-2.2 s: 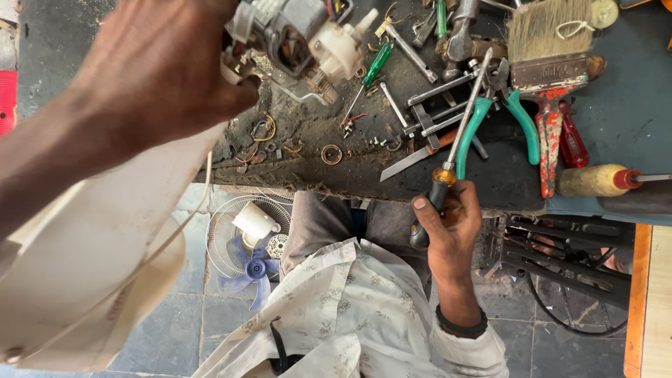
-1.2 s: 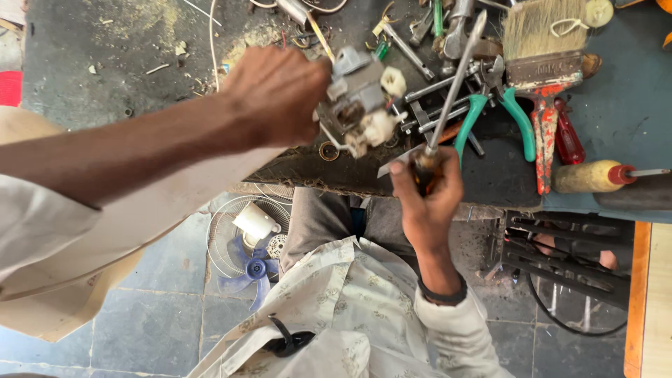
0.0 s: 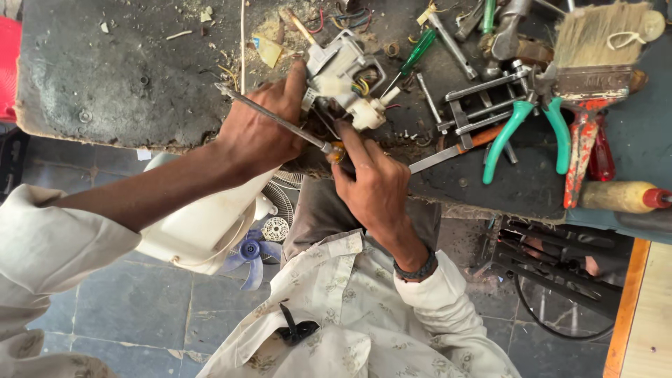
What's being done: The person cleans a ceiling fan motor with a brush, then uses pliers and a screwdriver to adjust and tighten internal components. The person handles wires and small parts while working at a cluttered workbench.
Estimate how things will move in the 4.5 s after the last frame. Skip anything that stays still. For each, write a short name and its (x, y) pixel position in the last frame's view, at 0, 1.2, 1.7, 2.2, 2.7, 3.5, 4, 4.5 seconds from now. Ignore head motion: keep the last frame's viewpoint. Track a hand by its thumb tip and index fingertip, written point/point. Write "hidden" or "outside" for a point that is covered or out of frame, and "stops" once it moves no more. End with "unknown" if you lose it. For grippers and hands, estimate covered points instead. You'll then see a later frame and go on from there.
screwdriver with black and amber handle: (329, 149) (353, 124) (357, 120) (371, 122) (388, 122) (375, 117) (446, 124) (442, 175)
white plastic fan stand: (205, 215) (210, 215) (193, 203) (133, 201) (88, 149) (75, 130) (68, 140) (81, 133)
metal fan motor with white gearbox: (341, 71) (346, 79) (347, 78) (358, 75) (374, 77) (368, 80) (362, 93) (370, 87)
left hand: (292, 119)/(293, 62) (313, 139)/(298, 64) (249, 194)/(222, 130) (237, 195)/(215, 118) (215, 168)/(227, 81) (239, 139)/(237, 116) (292, 128)/(262, 90) (395, 54)/(393, 43)
right hand: (335, 161)/(343, 124) (352, 118)/(371, 70) (350, 120)/(380, 79) (360, 118)/(394, 94) (370, 117)/(404, 112) (353, 115)/(395, 117) (420, 141)/(436, 135) (437, 209)/(437, 180)

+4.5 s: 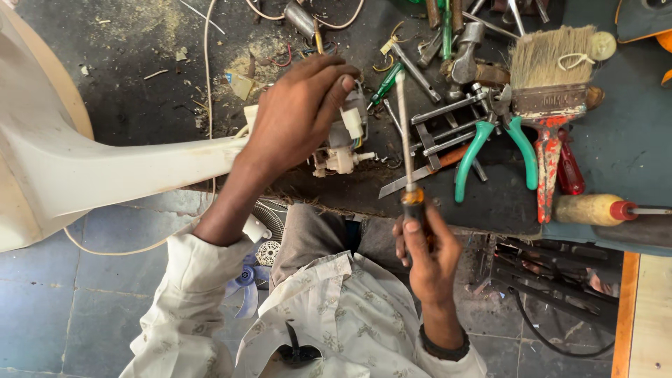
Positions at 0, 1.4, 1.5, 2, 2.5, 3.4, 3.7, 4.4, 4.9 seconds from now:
screwdriver with black and amber handle: (412, 191) (386, 217) (387, 217) (404, 210) (395, 210) (409, 199) (415, 195) (405, 189) (411, 176)
left hand: (349, 84)/(349, 74) (359, 52)/(359, 81) (361, 53)/(357, 81) (360, 52)/(356, 78) (356, 46)/(354, 71) (352, 39)/(348, 62) stops
right hand: (408, 224)/(409, 196) (406, 236)/(374, 230) (405, 235)/(375, 229) (401, 231)/(420, 212) (397, 231)/(404, 221) (398, 212)/(421, 204) (403, 195)/(417, 179) (392, 166)/(403, 170) (389, 149)/(399, 159)

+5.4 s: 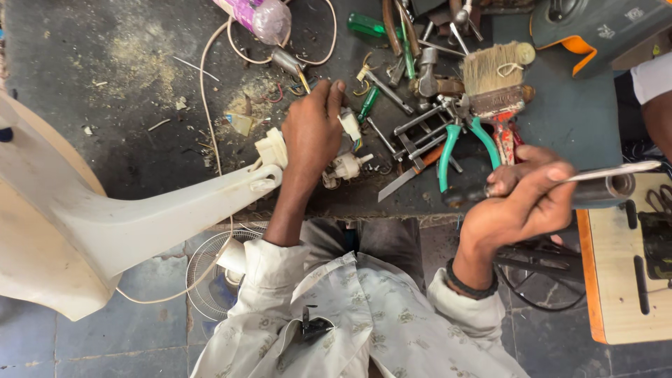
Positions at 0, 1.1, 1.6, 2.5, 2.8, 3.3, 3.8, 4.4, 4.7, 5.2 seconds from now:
screwdriver with black and amber handle: (546, 181) (404, 195) (405, 206) (398, 209) (408, 204) (399, 208) (406, 204) (412, 200) (414, 202) (405, 203)
right hand: (549, 169)/(516, 164) (407, 221)/(421, 185) (410, 231)/(420, 203) (417, 228)/(400, 212) (414, 225)/(422, 212) (399, 226)/(412, 215) (400, 212)/(419, 196) (401, 192)/(409, 189) (397, 190)/(406, 191) (386, 182)/(395, 185)

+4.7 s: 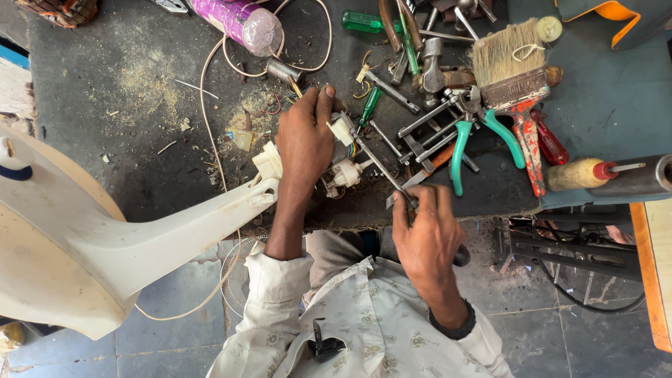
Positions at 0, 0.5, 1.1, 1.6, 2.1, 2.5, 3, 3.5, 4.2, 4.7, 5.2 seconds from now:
screwdriver with black and amber handle: (416, 208) (407, 209) (404, 197) (394, 183) (542, 189) (460, 174) (404, 216) (405, 216) (411, 214) (412, 213) (416, 206)
right hand: (396, 196)/(407, 196) (385, 188)/(395, 190) (381, 173)/(385, 170) (380, 162)/(389, 159) (528, 183)/(537, 175) (443, 185)/(475, 164) (408, 242)/(418, 213) (409, 241)/(417, 214) (416, 235)/(427, 221) (405, 223)/(428, 211) (403, 204)/(414, 193)

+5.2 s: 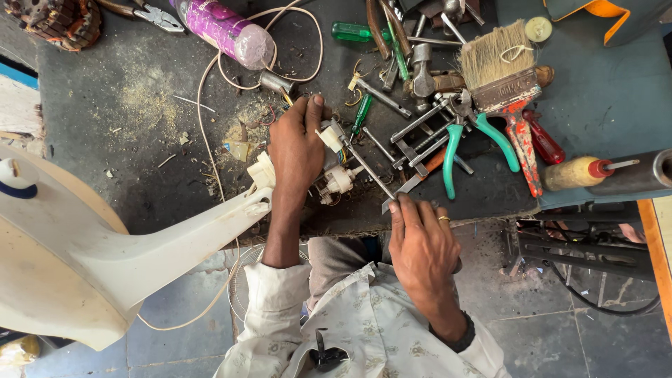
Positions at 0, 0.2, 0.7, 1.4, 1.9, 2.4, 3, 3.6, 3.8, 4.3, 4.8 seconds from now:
screwdriver with black and amber handle: (405, 210) (408, 213) (404, 214) (507, 200) (466, 196) (471, 179) (413, 196) (400, 218) (401, 215) (397, 214) (406, 209)
left hand: (317, 97)/(326, 113) (318, 98)/(325, 114) (317, 98)/(325, 114) (320, 101)/(325, 116) (302, 105)/(311, 100) (368, 169)/(352, 143) (369, 163)/(352, 141) (368, 165)/(353, 131) (368, 166)/(353, 132) (368, 165)/(353, 133) (361, 133)/(347, 122)
right hand: (392, 209)/(403, 197) (391, 202)/(401, 196) (383, 191)/(390, 188) (512, 192)/(492, 177) (451, 186)/(468, 173) (451, 175)/(467, 164) (420, 233)/(431, 198) (414, 247)/(416, 218) (414, 247)/(416, 217) (416, 237)/(404, 227) (444, 263)/(458, 237)

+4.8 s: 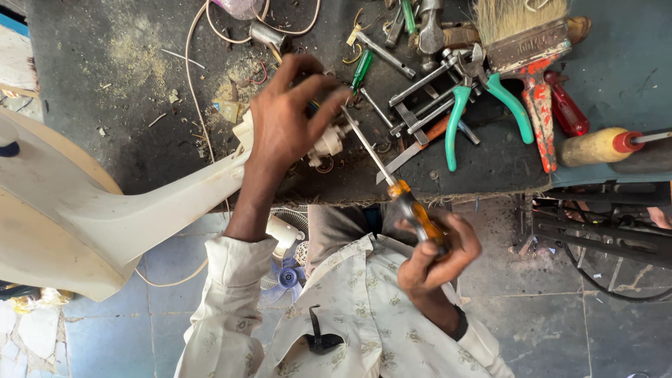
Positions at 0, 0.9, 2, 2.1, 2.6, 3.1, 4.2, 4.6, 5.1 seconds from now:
screwdriver with black and amber handle: (395, 185) (391, 173) (391, 163) (393, 166) (390, 165) (401, 164) (405, 172) stops
metal fan motor with white gearbox: (307, 108) (301, 103) (289, 102) (292, 105) (289, 104) (293, 103) (300, 104) stops
left hand: (347, 99)/(333, 85) (325, 65)/(322, 72) (313, 63)/(313, 71) (314, 64)/(313, 73) (319, 69)/(318, 76) (323, 70)/(319, 71) (331, 75)/(326, 82) (331, 71)/(328, 84) (332, 68)/(332, 81)
right hand: (431, 245)/(450, 218) (414, 236)/(456, 215) (417, 224)/(471, 189) (426, 214)/(462, 185) (414, 232)/(469, 194) (441, 219)/(476, 190) (430, 232)/(484, 211) (439, 239)/(475, 203) (425, 240)/(481, 218)

